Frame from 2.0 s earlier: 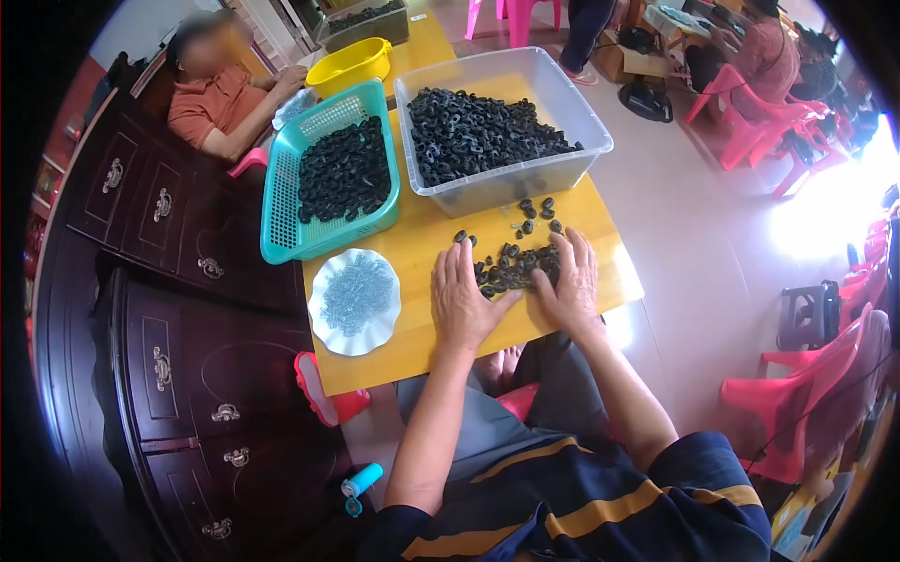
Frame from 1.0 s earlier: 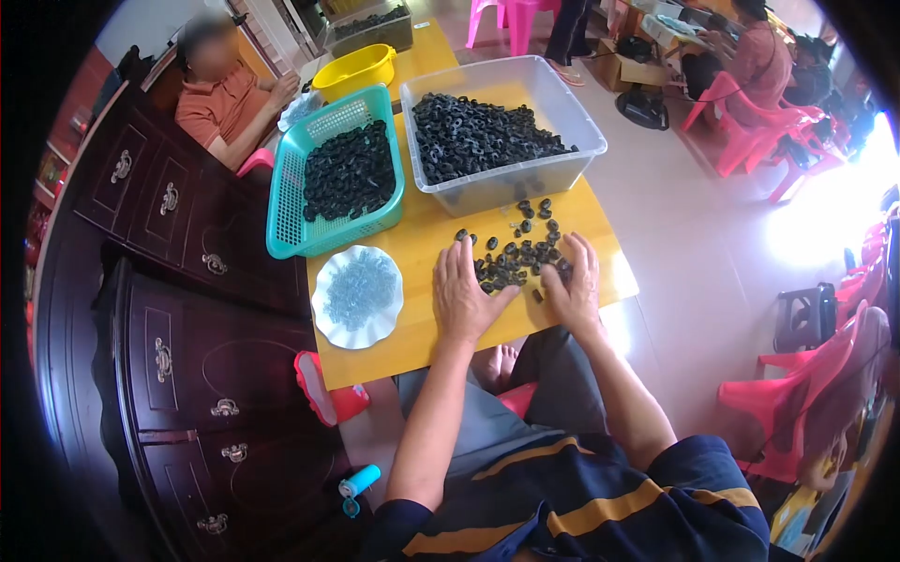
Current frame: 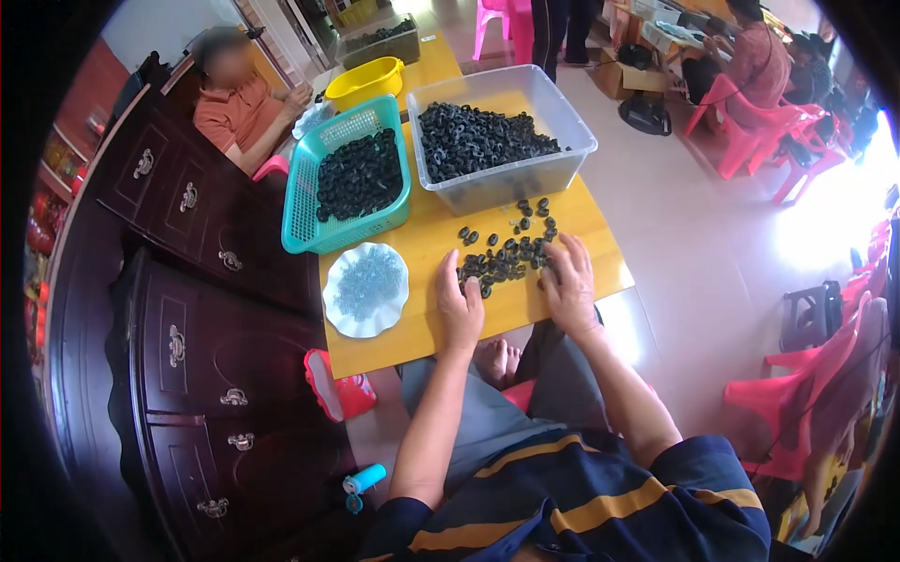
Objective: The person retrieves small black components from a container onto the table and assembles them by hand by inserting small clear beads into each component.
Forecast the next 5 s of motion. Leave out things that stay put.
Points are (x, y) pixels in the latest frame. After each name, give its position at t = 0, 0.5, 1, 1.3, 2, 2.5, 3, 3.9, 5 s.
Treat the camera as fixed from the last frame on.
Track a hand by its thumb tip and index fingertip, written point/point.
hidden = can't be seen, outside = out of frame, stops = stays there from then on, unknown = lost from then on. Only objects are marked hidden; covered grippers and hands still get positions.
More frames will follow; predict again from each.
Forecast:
black oval component: hidden hidden hidden hidden hidden (513, 295) (559, 303) (548, 314) (544, 315)
left hand: (470, 280)/(453, 252) (473, 284)/(457, 256) (459, 283)/(447, 258) (470, 298)/(466, 270) (551, 296)/(551, 278) (506, 293)/(509, 292) (554, 297)/(555, 292) (505, 217)/(507, 214) (538, 308)/(539, 303)
right hand: (549, 271)/(553, 242) (514, 275)/(508, 245) (538, 298)/(531, 285) (512, 361)/(504, 361) (504, 403)/(501, 390) (538, 328)/(529, 340) (568, 300)/(560, 303) (558, 307)/(550, 311) (554, 312)/(543, 311)

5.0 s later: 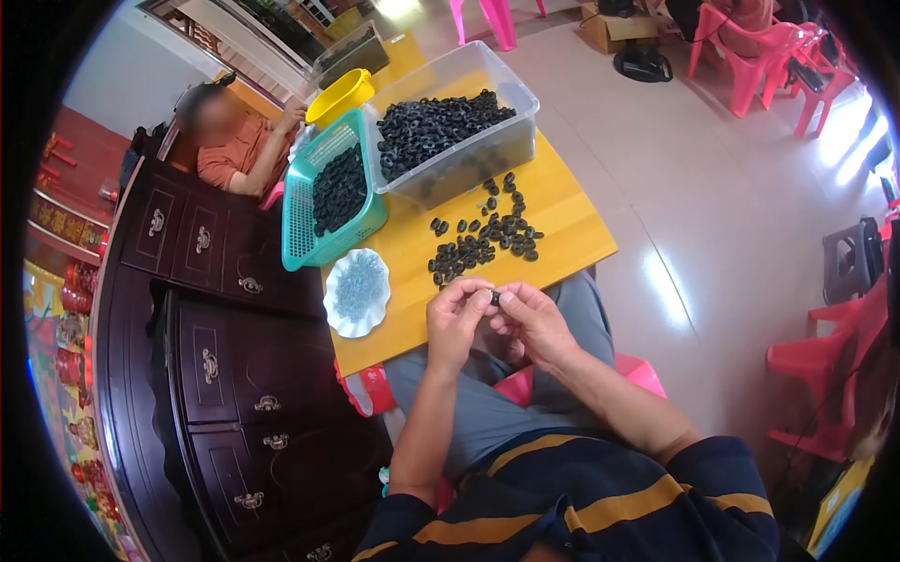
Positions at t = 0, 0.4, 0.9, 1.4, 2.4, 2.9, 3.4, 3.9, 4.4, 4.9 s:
black oval component: (495, 298) (487, 306) (489, 306) (491, 304) (484, 309) (481, 315) (481, 319) (475, 328) (477, 316) (479, 318)
left hand: (487, 292)/(488, 286) (467, 280)/(469, 272) (492, 266)/(491, 254) (467, 272)/(467, 267) (471, 313)/(473, 308) (466, 314)/(468, 312) (472, 316)/(471, 315) (466, 325)/(471, 324) (480, 327)/(468, 295) (481, 328)/(474, 306)
right hand: (505, 293)/(496, 294) (498, 301)/(490, 302) (499, 300)/(491, 305) (500, 299)/(491, 303) (495, 307)/(489, 306) (493, 309)/(488, 311) (490, 316)/(489, 318) (484, 325)/(479, 326) (491, 311)/(484, 314) (492, 314)/(489, 320)

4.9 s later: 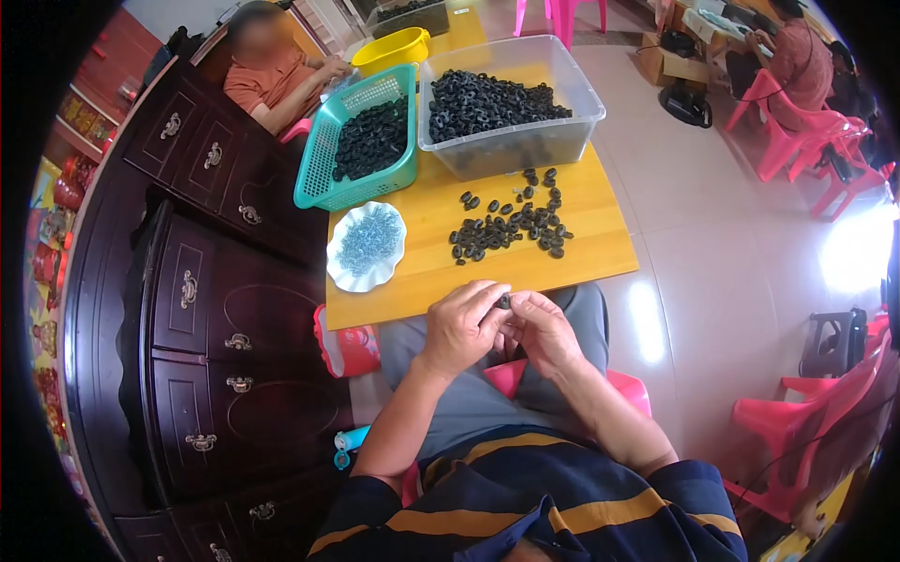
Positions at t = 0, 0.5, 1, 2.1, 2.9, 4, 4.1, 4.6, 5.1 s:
small black insert piece: hidden hidden hidden hidden hidden hidden (458, 263) (474, 261) (490, 258)
left hand: (504, 310)/(504, 287) (503, 313)/(504, 287) (499, 318)/(497, 299) (524, 89)/(525, 92) (526, 95)/(528, 98) (455, 267)/(449, 264) (461, 267)/(455, 262) (485, 272)/(481, 263) (495, 242)/(490, 237)
right hand: (517, 299)/(513, 305) (517, 296)/(512, 302) (509, 304)/(497, 314) (527, 297)/(514, 294) (538, 288)/(524, 284) (522, 295)/(515, 293) stops

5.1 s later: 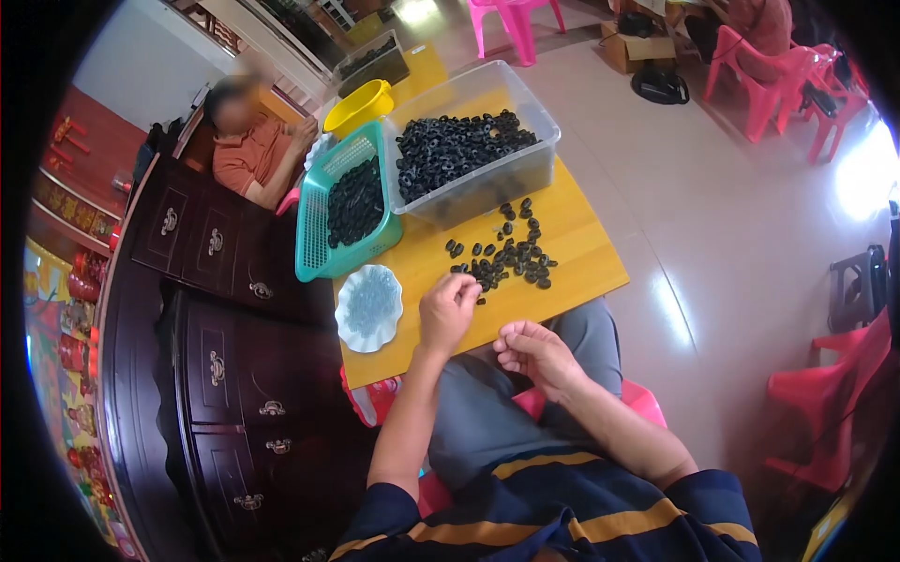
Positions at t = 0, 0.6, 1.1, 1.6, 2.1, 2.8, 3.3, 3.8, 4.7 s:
left hand: (478, 288)/(473, 284) (488, 221)/(490, 217) (483, 223)/(485, 216) (471, 229)/(469, 231) (467, 287)/(470, 282) (545, 294)/(546, 284) (534, 297)/(528, 294) (481, 340)/(482, 335) (471, 352)/(469, 346)
right hand: (510, 335)/(505, 334) (512, 333)/(504, 333) (511, 335)/(503, 333) (510, 335)/(504, 335) (506, 339)/(500, 339) (490, 398)/(486, 412) (488, 374)/(482, 387) (505, 336)/(495, 334) (495, 351)/(484, 347)

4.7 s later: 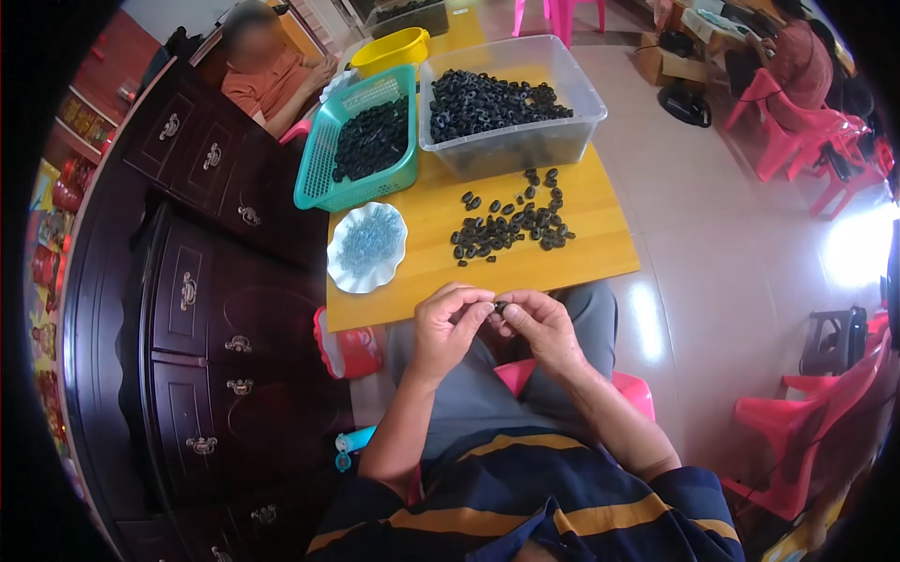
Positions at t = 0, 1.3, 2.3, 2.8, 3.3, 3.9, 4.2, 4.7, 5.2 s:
left hand: (487, 303)/(487, 296) (492, 277)/(490, 268) (490, 303)/(488, 298) (492, 307)/(491, 306) (495, 307)/(492, 303) (492, 306)/(490, 302) (495, 307)/(492, 304) (485, 319)/(484, 315) (483, 318)/(480, 314)

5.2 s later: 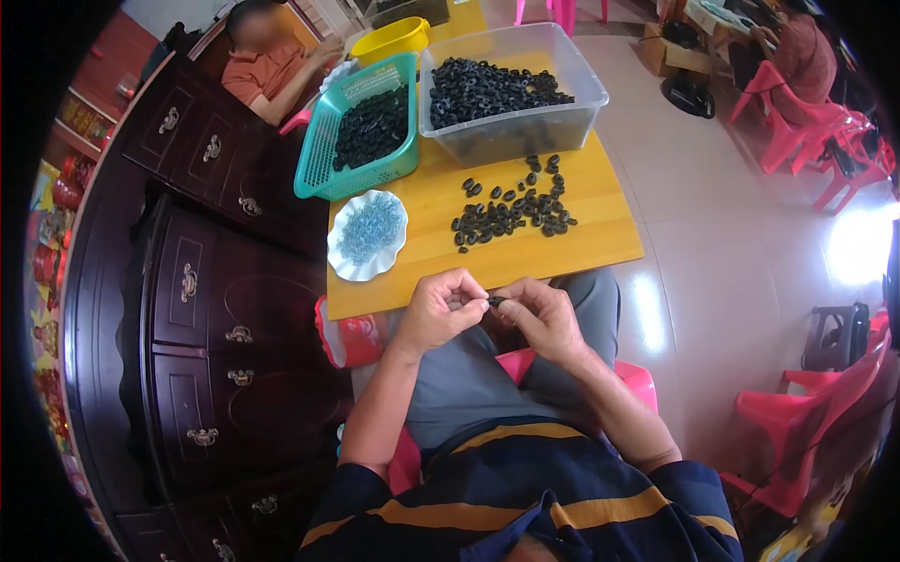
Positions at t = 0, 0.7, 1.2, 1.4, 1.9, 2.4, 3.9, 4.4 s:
black oval component: (495, 301) (494, 306) (498, 304) (498, 300) (508, 288) (511, 288) (448, 282) hidden
left hand: (483, 305)/(480, 300) (482, 308)/(481, 303) (490, 306)/(488, 303) (489, 301)/(491, 296) (509, 298)/(509, 266) (511, 294)/(514, 272) (446, 289)/(456, 268) (430, 220)/(431, 202)
right hand: (505, 304)/(502, 303) (502, 306)/(501, 300) (502, 308)/(505, 303) (498, 306)/(497, 302) (521, 285)/(510, 286) (526, 283)/(512, 283) (502, 312)/(493, 311) (507, 315)/(496, 314)

